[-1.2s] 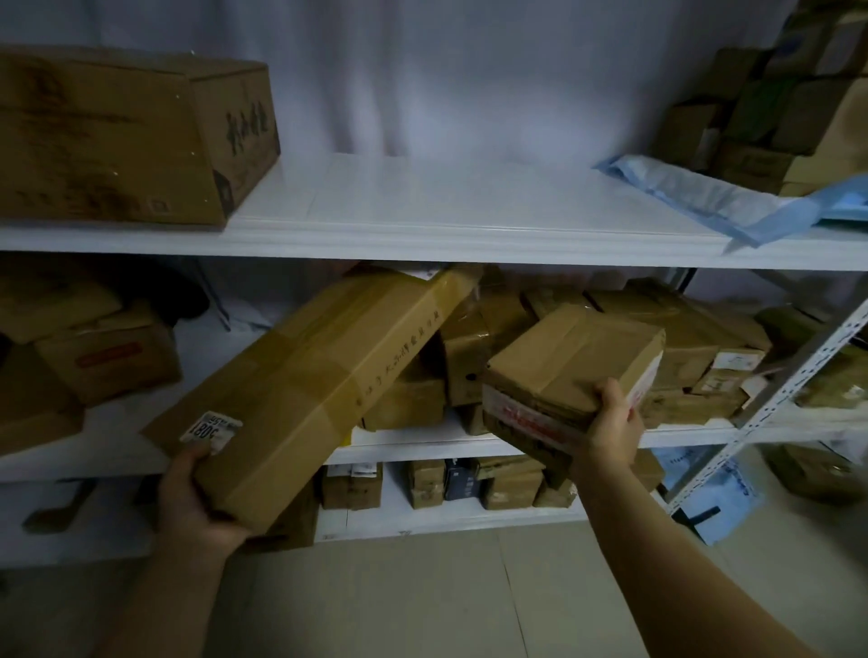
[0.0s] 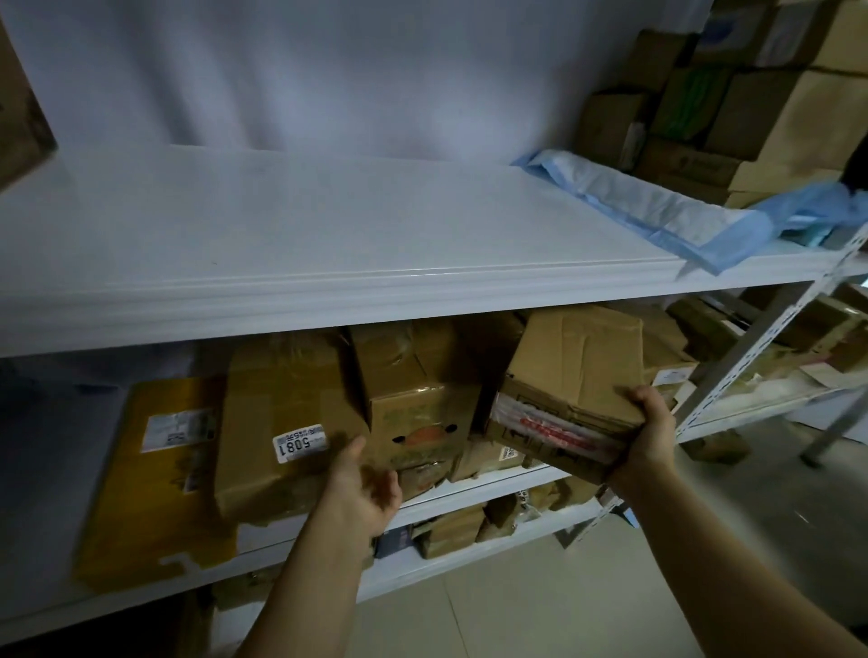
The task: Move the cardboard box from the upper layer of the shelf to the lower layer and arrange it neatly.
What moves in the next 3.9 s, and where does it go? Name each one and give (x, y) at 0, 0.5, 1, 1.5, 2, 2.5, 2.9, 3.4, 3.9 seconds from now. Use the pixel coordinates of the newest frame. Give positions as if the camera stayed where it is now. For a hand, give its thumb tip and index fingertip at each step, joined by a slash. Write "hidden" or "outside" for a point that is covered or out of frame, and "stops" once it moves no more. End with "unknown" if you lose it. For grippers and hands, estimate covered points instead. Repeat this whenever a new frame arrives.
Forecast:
small cardboard box with red-and-white tape: (572, 387) (527, 360) (502, 364) (490, 354) (525, 344) stops
large printed cardboard box with pink sticker: (19, 115) (19, 115) (19, 115) (19, 115) (19, 115) outside outside outside outside
left hand: (373, 426)/(384, 454) (534, 349)/(504, 311) (514, 337)/(509, 315) (477, 327)/(485, 339) (29, 202)/(95, 251) unknown
right hand: (620, 388)/(604, 399) (594, 317)/(579, 320) (569, 313)/(554, 324) (560, 323)/(544, 335) (283, 198)/(243, 203) outside outside outside (175, 68)/(94, 160)

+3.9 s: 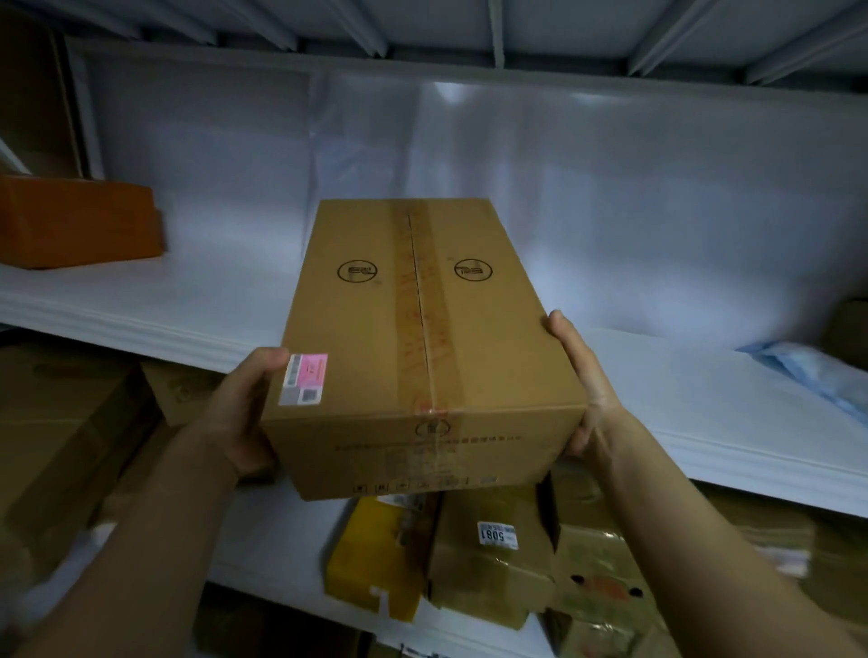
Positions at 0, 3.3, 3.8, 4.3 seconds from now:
large printed cardboard box with pink sticker: (423, 346) (387, 487) (382, 492) (378, 491)
left hand: (303, 364)/(331, 377) (331, 466)/(333, 478) (332, 467)/(334, 475) (300, 478)/(306, 490)
right hand: (549, 310)/(509, 342) (423, 577)/(408, 583) unknown

